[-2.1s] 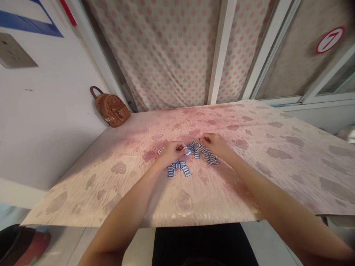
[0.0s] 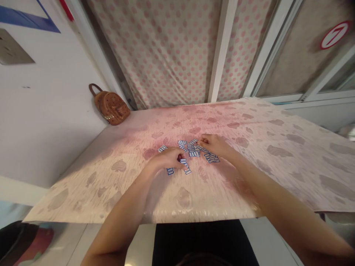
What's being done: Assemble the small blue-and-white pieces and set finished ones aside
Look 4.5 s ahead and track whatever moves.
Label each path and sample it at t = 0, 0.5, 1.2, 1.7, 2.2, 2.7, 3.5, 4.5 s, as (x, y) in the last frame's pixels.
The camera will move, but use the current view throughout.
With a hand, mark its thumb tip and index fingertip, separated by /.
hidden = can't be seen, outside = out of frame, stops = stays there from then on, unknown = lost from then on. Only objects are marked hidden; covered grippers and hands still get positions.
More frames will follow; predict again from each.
stack of blue-and-white striped pieces: (184, 161) (187, 144) (192, 144) (189, 144) (184, 140) (187, 145) (194, 142) (180, 135)
blue-and-white striped piece: hidden hidden hidden hidden hidden (209, 153) (198, 149) hidden
left hand: (187, 168)/(184, 162) (191, 149)/(188, 150) (192, 152)/(190, 147) (188, 143)/(186, 145) (183, 142)/(181, 143) (186, 146)/(185, 148) (195, 147)/(194, 149) (177, 135)/(176, 137)
right hand: (199, 143)/(202, 145) (193, 150)/(197, 152) (194, 144)/(197, 145) (193, 146)/(194, 146) (213, 148)/(213, 148) (215, 155)/(211, 153) (200, 147)/(193, 140) (213, 151)/(213, 150)

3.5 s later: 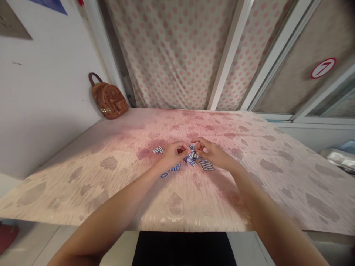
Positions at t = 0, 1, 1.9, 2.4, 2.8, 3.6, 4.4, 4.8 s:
stack of blue-and-white striped pieces: (191, 147) (178, 139) (172, 135) (169, 133) (174, 137) (177, 137) (188, 141) (188, 141)
left hand: (192, 152)/(190, 154) (175, 138)/(173, 139) (169, 134)/(168, 135) (166, 132)/(165, 134) (170, 136)/(169, 137) (175, 138)/(174, 139) (187, 141)/(186, 142) (187, 143)/(187, 142)
right hand: (197, 153)/(191, 145) (209, 158)/(209, 158) (172, 168)/(168, 171) (189, 160)/(189, 164) (207, 145)/(203, 148) (184, 159)/(182, 162) (195, 143)/(197, 149) (193, 143)/(195, 149)

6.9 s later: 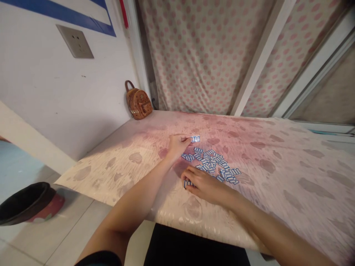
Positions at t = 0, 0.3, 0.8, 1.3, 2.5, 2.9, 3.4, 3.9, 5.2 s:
stack of blue-and-white striped pieces: (195, 138) (196, 140) (207, 144) (210, 145) (208, 147) (202, 144) (201, 143) (201, 144) (199, 142)
blue-and-white striped piece: (188, 184) (191, 175) (214, 144) hidden hidden hidden hidden hidden hidden
blue-and-white striped piece: hidden hidden hidden hidden hidden hidden (208, 160) (210, 153) hidden
left hand: (192, 139)/(194, 140) (193, 140)/(195, 141) (204, 144)/(205, 145) (207, 146)/(208, 146) (206, 147)/(205, 148) (200, 144)/(200, 145) (199, 142)/(198, 144) (198, 144)/(200, 144) (196, 142)/(198, 143)
right hand: (189, 184)/(184, 185) (194, 170)/(193, 174) (216, 147)/(217, 150) (214, 147)/(216, 151) (221, 145)/(219, 149) (226, 153)/(222, 154) (205, 162)/(205, 160) (213, 150)/(215, 151) (209, 170)/(207, 172)

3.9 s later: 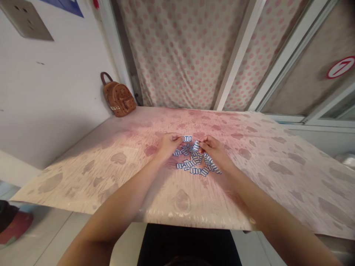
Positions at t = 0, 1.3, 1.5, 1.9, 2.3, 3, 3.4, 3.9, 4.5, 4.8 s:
stack of blue-and-white striped pieces: (187, 138) (185, 136) (185, 137) (185, 136) (174, 128) (167, 125) (166, 124) (185, 135) (194, 139) (194, 140)
blue-and-white striped piece: hidden hidden hidden hidden (165, 148) (165, 148) (165, 145) (196, 135) (199, 138) hidden
left hand: (184, 138)/(186, 139) (182, 136)/(184, 137) (182, 136)/(184, 137) (182, 136)/(184, 136) (172, 128)/(173, 129) (164, 125)/(166, 126) (162, 125)/(164, 125) (180, 135)/(182, 136) (191, 138)/(191, 139) (192, 140)/(193, 139)
right hand: (198, 143)/(200, 144) (196, 163)/(194, 164) (187, 166)/(187, 164) (186, 170)/(183, 170) (188, 167)/(181, 167) (176, 148)/(176, 147) (166, 146)/(165, 143) (198, 136)/(198, 139) (198, 140)/(201, 147) (198, 141)/(200, 149)

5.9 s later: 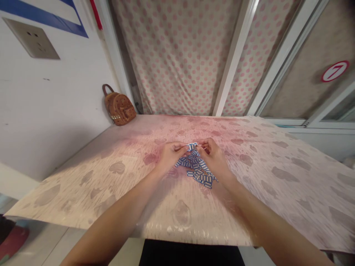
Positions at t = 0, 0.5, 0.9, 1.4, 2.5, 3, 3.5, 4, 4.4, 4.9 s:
stack of blue-and-white striped pieces: (192, 146) (195, 149) (193, 149) (184, 143) (183, 144) (186, 146) (191, 150) stops
blue-and-white striped piece: hidden hidden hidden hidden (204, 161) (200, 149) (196, 152) hidden hidden hidden
left hand: (191, 147)/(191, 148) (193, 150)/(194, 150) (192, 149)/(194, 149) (183, 144)/(183, 145) (180, 144)/(181, 144) (183, 146)/(184, 146) (190, 149)/(190, 151) (193, 151)/(192, 152) (193, 152)/(193, 152) (192, 150)/(192, 151)
right hand: (198, 146)/(199, 144) (198, 145)/(198, 149) (198, 147)/(198, 151) (208, 149)/(204, 147) (204, 165)/(205, 161) (203, 148)/(202, 149) (198, 152)/(197, 154) (198, 152)/(199, 156) (198, 152)/(199, 156) (201, 149)/(200, 148)

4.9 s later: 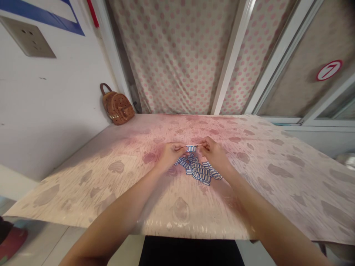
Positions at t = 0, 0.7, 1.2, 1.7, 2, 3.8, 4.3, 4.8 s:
stack of blue-and-white striped pieces: (191, 149) (191, 147) (192, 148) (190, 147) (177, 138) (176, 137) (176, 137) hidden
left hand: (190, 148)/(190, 149) (191, 148)/(190, 149) (191, 148)/(190, 149) (188, 148)/(186, 149) (176, 139)/(174, 141) unknown
right hand: (199, 147)/(199, 146) (196, 147)/(195, 149) (195, 145)/(196, 149) (194, 147)/(196, 149) (200, 141)/(200, 143) (207, 141)/(206, 143) stops

